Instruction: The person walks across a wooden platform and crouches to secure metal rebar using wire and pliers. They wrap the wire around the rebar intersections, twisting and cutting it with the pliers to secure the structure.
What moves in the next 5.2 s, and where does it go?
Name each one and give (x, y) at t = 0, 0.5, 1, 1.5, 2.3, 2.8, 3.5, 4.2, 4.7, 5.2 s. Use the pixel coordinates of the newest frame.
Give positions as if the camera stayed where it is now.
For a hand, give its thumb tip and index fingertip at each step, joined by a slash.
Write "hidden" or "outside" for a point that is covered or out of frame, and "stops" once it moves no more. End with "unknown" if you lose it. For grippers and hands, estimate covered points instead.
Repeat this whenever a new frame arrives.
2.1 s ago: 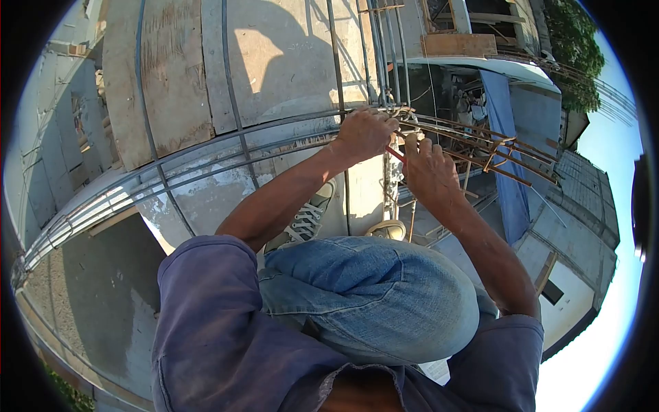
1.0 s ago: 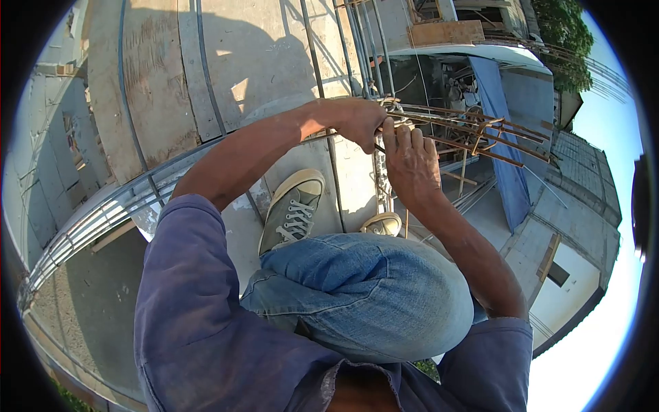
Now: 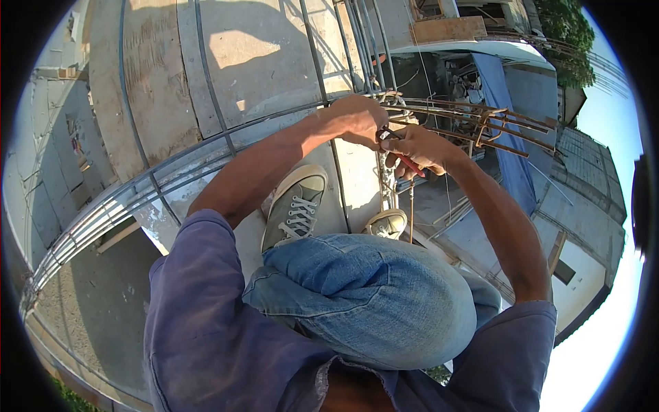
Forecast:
red-handled pliers: (404, 157) (387, 141) (400, 130) (398, 143) (380, 142) (406, 159) (419, 158) (411, 148) (395, 161) (397, 150)
left hand: (373, 142)/(367, 131) (372, 145)/(377, 129) (381, 157)/(369, 141) (380, 151)/(379, 131) (375, 138)/(391, 114) (345, 111)/(356, 120) (349, 114)/(366, 128) (349, 114)/(364, 124) (374, 115)/(387, 125) (354, 114)/(358, 120)
right hand: (382, 147)/(388, 157) (403, 152)/(401, 132) (406, 149)/(408, 131) (393, 148)/(395, 159) (390, 173)/(372, 177) (431, 148)/(407, 165) (427, 174)/(418, 165) (414, 165)/(412, 154) (398, 173)/(396, 184) (403, 185)/(405, 176)

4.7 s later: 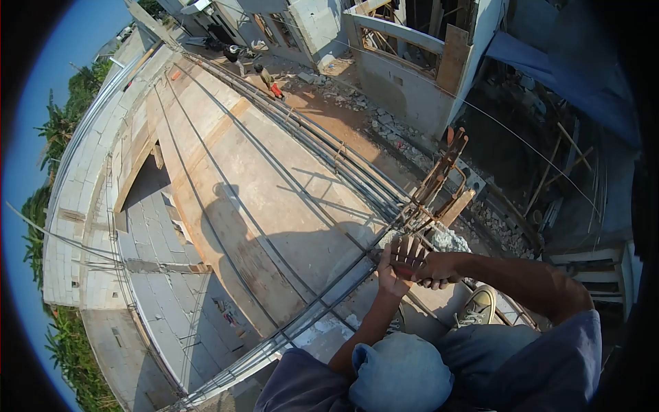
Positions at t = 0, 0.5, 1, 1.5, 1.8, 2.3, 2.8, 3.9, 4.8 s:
red-handled pliers: (406, 270) (409, 258) (414, 270) (420, 279) (410, 258) (415, 251) (420, 271) (372, 259) (344, 262)
left hand: (385, 244)/(397, 244) (392, 242)/(395, 246) (387, 246)/(395, 252) (388, 252)/(394, 257) (379, 242)/(395, 249) (390, 239)/(400, 239) (388, 245)/(391, 249) (354, 251)/(361, 246) (324, 245)/(326, 233)
right hand: (409, 278)/(420, 284) (425, 281)/(429, 271) (415, 281)/(426, 284) (422, 266)/(428, 288) (410, 257)/(431, 279) (425, 260)/(425, 242) (417, 282)/(428, 287) (389, 262)/(388, 257) (387, 268)/(381, 259)

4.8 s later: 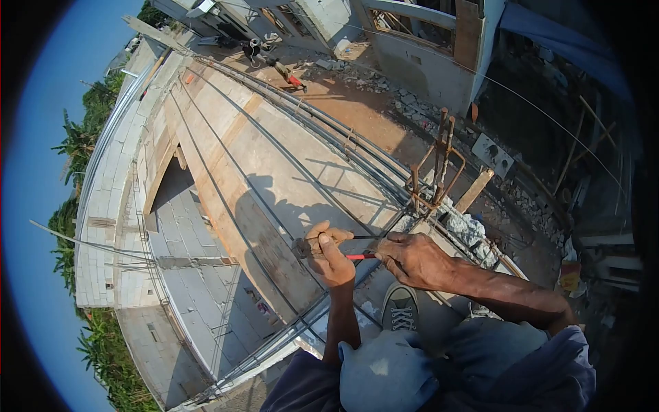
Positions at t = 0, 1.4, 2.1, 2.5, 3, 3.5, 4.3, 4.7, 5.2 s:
red-handled pliers: (352, 250) (395, 273) (413, 253) (425, 260) (438, 263) stops
short piece of tie wire: hidden (367, 232) (344, 249) (374, 283) (403, 299) (403, 291) (323, 283) (325, 283) (325, 277)
left hand: (321, 237)/(325, 224) (376, 235)/(383, 232) (351, 243)/(359, 239) (379, 280)/(383, 275) (402, 303)/(408, 299) (398, 301)/(401, 298) (331, 284)/(324, 282) stops
right hand: (382, 259)/(377, 250) (404, 272)/(406, 279) (437, 268)/(441, 264) (428, 271)/(424, 255) (422, 301)/(416, 294) (418, 291)/(410, 292) (429, 207)/(455, 153) (416, 200)/(433, 149) (430, 202)/(442, 162)

